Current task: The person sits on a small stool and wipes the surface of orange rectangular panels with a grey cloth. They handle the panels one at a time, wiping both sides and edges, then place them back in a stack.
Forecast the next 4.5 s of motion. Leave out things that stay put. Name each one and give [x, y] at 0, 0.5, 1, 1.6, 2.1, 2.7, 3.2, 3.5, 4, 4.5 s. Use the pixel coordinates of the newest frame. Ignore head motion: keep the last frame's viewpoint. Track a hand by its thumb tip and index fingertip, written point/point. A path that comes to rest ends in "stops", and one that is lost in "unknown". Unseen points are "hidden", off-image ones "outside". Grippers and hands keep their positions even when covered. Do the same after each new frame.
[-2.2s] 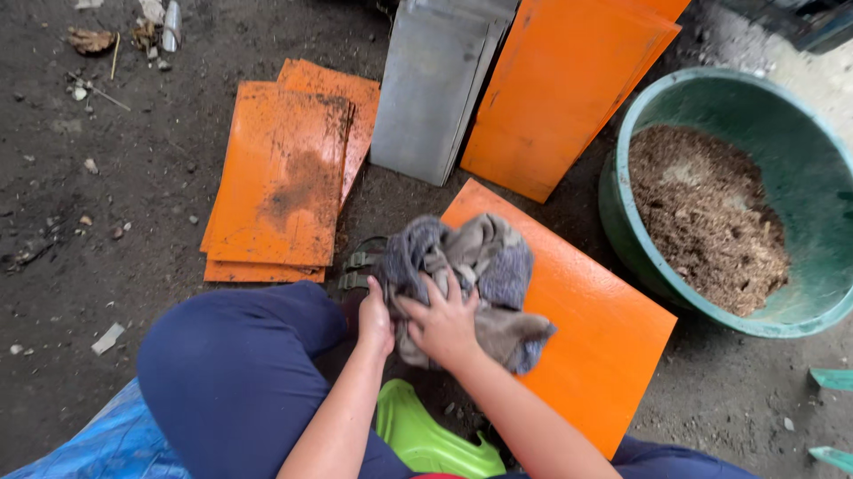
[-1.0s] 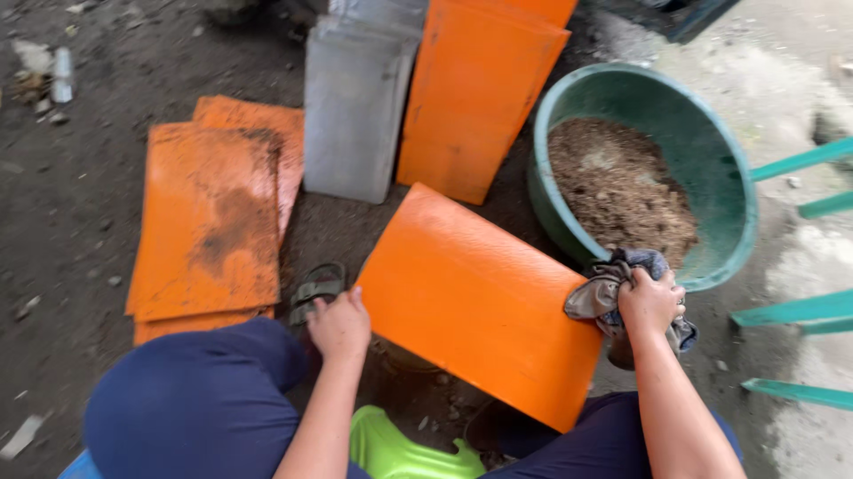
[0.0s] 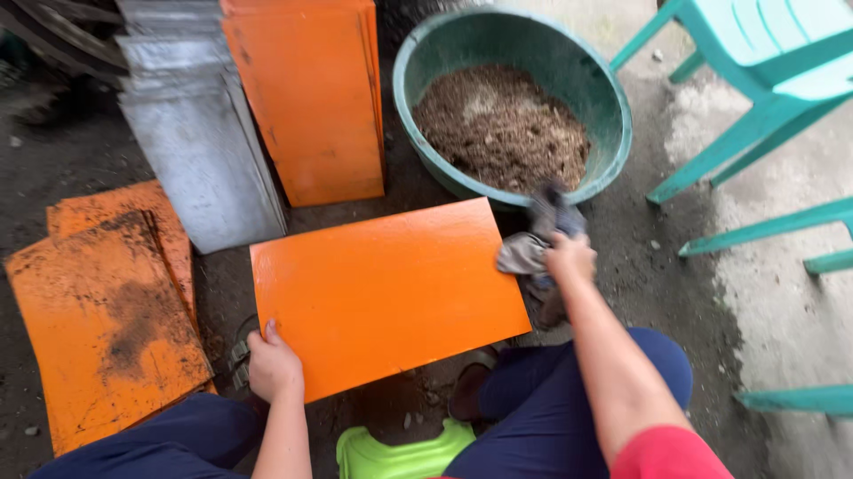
grey cloth: [546, 250] [512, 209] [500, 279] [500, 279] [424, 280] [427, 212] [413, 271] [428, 262] [266, 316] [446, 220]
left hand: [270, 320]/[262, 333] [257, 262]/[305, 229] [440, 206]/[499, 203] [481, 230]/[476, 209] [223, 313]/[198, 317] [245, 319]/[239, 313] [263, 319]/[255, 313] [273, 322]/[259, 322] [265, 340]/[279, 335] [249, 340]/[252, 328]
right hand: [549, 243]/[547, 225] [523, 217]/[521, 193] [478, 250]/[465, 217] [644, 211]/[624, 201] [424, 307]/[400, 244] [514, 159]/[501, 140] [438, 254]/[455, 191] [448, 250]/[466, 196] [291, 330]/[270, 289] [481, 214]/[490, 177]

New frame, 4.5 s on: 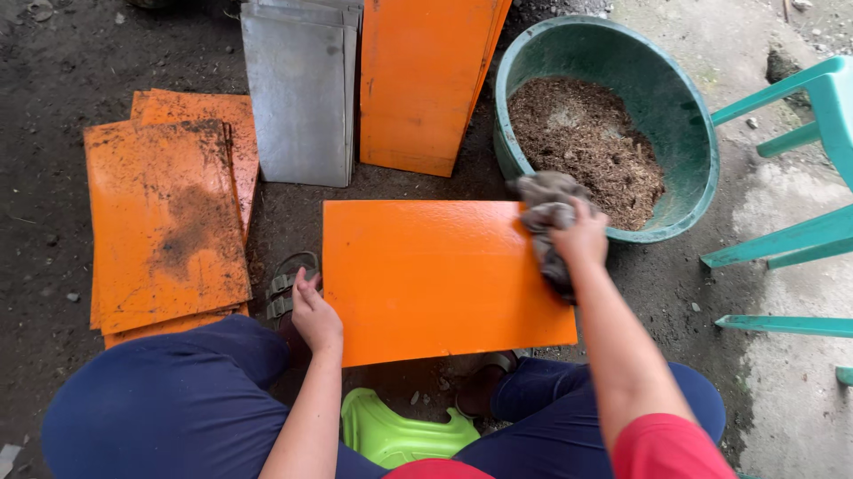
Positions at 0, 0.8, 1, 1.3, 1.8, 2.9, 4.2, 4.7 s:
grey cloth: [552, 224] [581, 270] [544, 249] [421, 224] [368, 329] [607, 262] [686, 280] [662, 309]
clean orange panel: [446, 279] [449, 271] [446, 258] [451, 268] [456, 254] [432, 264] [440, 267] [448, 220]
left hand: [301, 278]/[302, 267] [329, 274]/[337, 280] [313, 263]/[330, 264] [279, 283]/[300, 260] [262, 295]/[273, 266] [325, 264]/[305, 253] [341, 233]/[342, 241] [406, 123]/[382, 131]
right hand: [549, 225]/[570, 192] [582, 239]/[597, 234] [524, 224]/[567, 191] [418, 214]/[429, 165] [407, 337]/[381, 306] [517, 247]/[527, 226] [621, 248]/[647, 218] [557, 271]/[563, 233]

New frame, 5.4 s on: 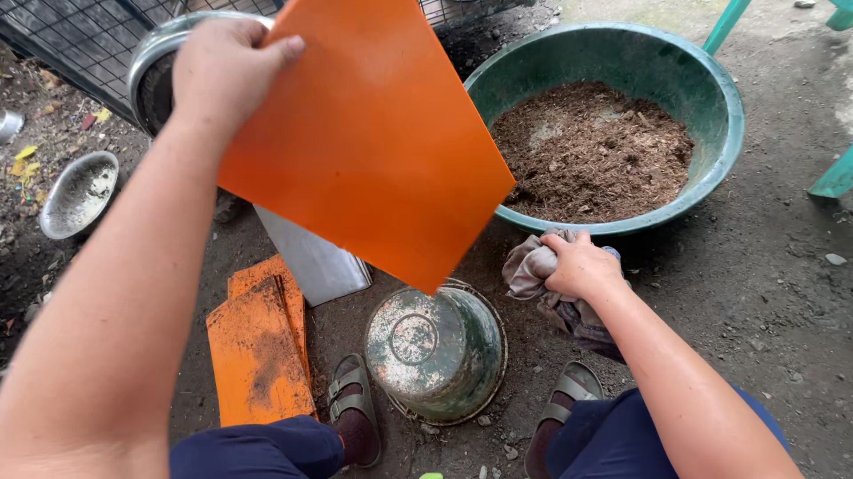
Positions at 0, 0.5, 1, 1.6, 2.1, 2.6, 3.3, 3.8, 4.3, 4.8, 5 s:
grey cloth: [557, 290] [542, 287] [544, 288] [484, 286] [431, 329] [448, 307] [452, 310] [453, 320] [456, 324] [483, 299] [559, 265]
clean orange panel: [367, 140] [352, 163] [382, 189] [378, 175] stops
orange panel with dark stain: [257, 359] [257, 359] [257, 359] [257, 359] [257, 359] [257, 359] [252, 373] [228, 376] [207, 410] [134, 420] [110, 390]
left hand: [300, 52]/[281, 60] [340, 114]/[316, 116] [364, 154]/[348, 150] [212, 237]/[205, 241] [228, 432]/[232, 443] [282, 435]/[288, 436] [313, 408]/[325, 409] [295, 403]/[288, 412] [242, 466]/[232, 453] [107, 476]/[98, 446] [43, 477]/[53, 428]
right hand: [556, 282]/[542, 238] [544, 286]/[533, 245] [547, 295]/[541, 249] [492, 300]/[476, 251] [425, 346]/[412, 302] [454, 342]/[450, 295] [465, 350]/[454, 302] [459, 351]/[449, 305] [467, 360]/[454, 311] [490, 301]/[499, 256] [573, 265]/[612, 230]

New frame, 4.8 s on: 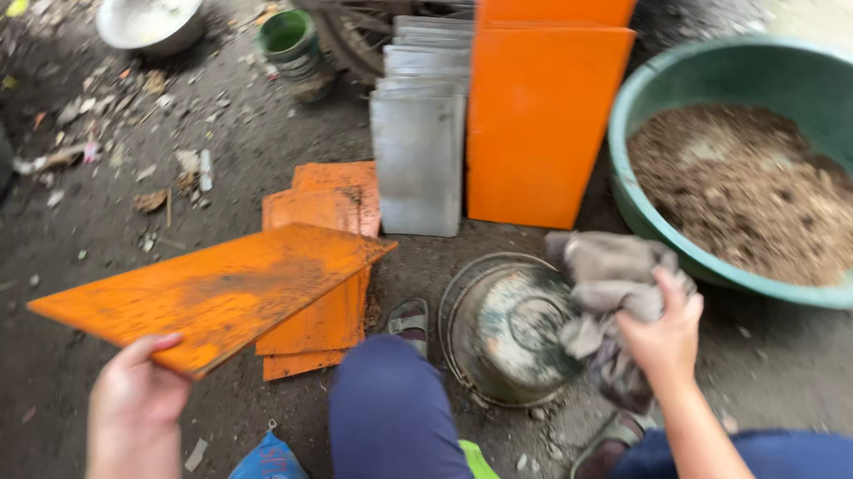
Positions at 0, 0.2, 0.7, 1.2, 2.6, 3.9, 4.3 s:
grey cloth: [616, 309] [726, 311] [830, 378] [584, 281] [824, 343] [762, 323] [810, 281]
orange panel with dark stain: [220, 293] [236, 268] [505, 296] [506, 301] [533, 305] [534, 319] [536, 318]
left hand: [176, 338]/[167, 300] [147, 334]/[155, 278] [399, 303]/[401, 284] [421, 317]/[422, 303] [410, 326]/[410, 331] [411, 338]/[409, 346] [406, 334]/[409, 340]
right hand: [622, 314]/[659, 273] [745, 318]/[822, 303] outside [643, 287]/[652, 246] [839, 318]/outside [785, 305]/[807, 272] [832, 275]/outside

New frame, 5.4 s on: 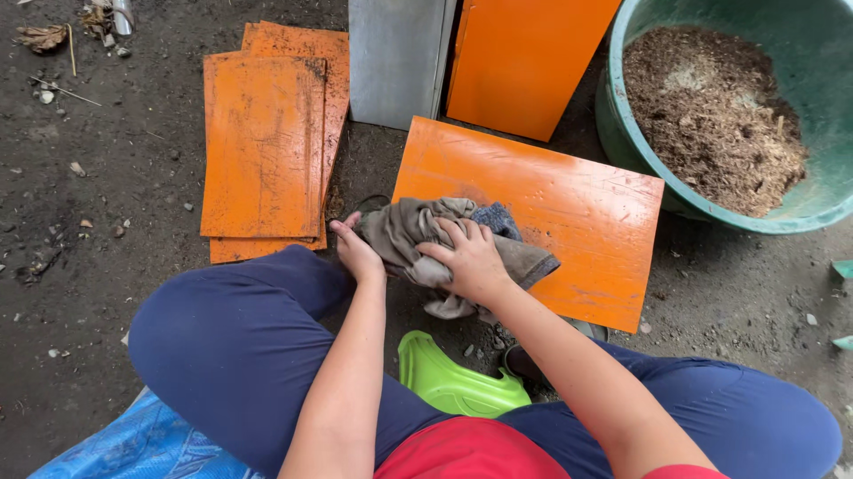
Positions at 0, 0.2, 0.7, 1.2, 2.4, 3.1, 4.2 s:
grey cloth: [446, 250] [472, 262] [751, 277] [473, 231] [703, 154] [452, 239] [433, 204]
orange panel with dark stain: [530, 224] [524, 224] [524, 224] [520, 228] [513, 221] [520, 214] [521, 218]
left hand: [330, 217]/[355, 213] [330, 211]/[347, 199] [362, 180]/[360, 178] [389, 198]/[389, 203] [364, 183]/[366, 193] [392, 247]/[399, 235] [324, 254]/[354, 231]
right hand: [442, 281]/[418, 248] [477, 290]/[448, 279] [759, 294]/[723, 256] [444, 244]/[439, 209] [730, 187]/[796, 153] [416, 281]/[424, 211] [407, 226]/[394, 187]

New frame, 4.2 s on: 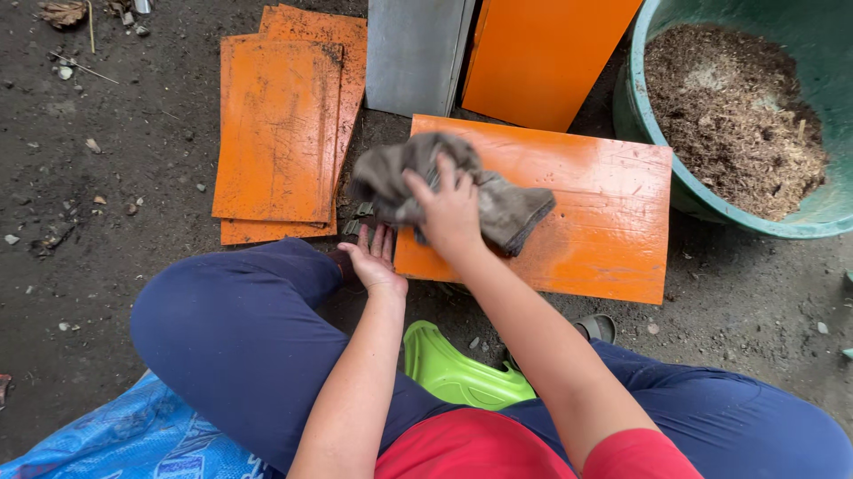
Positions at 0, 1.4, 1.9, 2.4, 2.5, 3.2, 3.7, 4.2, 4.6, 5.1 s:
grey cloth: [446, 193] [631, 243] [579, 188] [615, 172] [680, 189] [652, 197] [450, 209] [691, 243] [778, 234] [564, 228]
orange panel with dark stain: [536, 210] [513, 213] [526, 218] [517, 223] [525, 220] [518, 209] [539, 212] [535, 208] [543, 216] [540, 216]
left hand: [335, 240]/[365, 218] [384, 211]/[392, 220] [387, 210]/[389, 214] [387, 218]/[391, 227] [390, 214]/[393, 224] [382, 213]/[392, 216] [373, 222]/[380, 222] [414, 220]/[396, 209] [412, 194]/[391, 182] [409, 198]/[390, 194]
right hand: [420, 215]/[409, 174] [590, 261]/[608, 219] [559, 238]/[565, 177] [603, 175]/[601, 151] [682, 188]/[692, 170] [604, 204]/[637, 171] [422, 238]/[403, 202] [655, 261]/[665, 227] [774, 229]/[808, 193] [491, 228]/[510, 181]

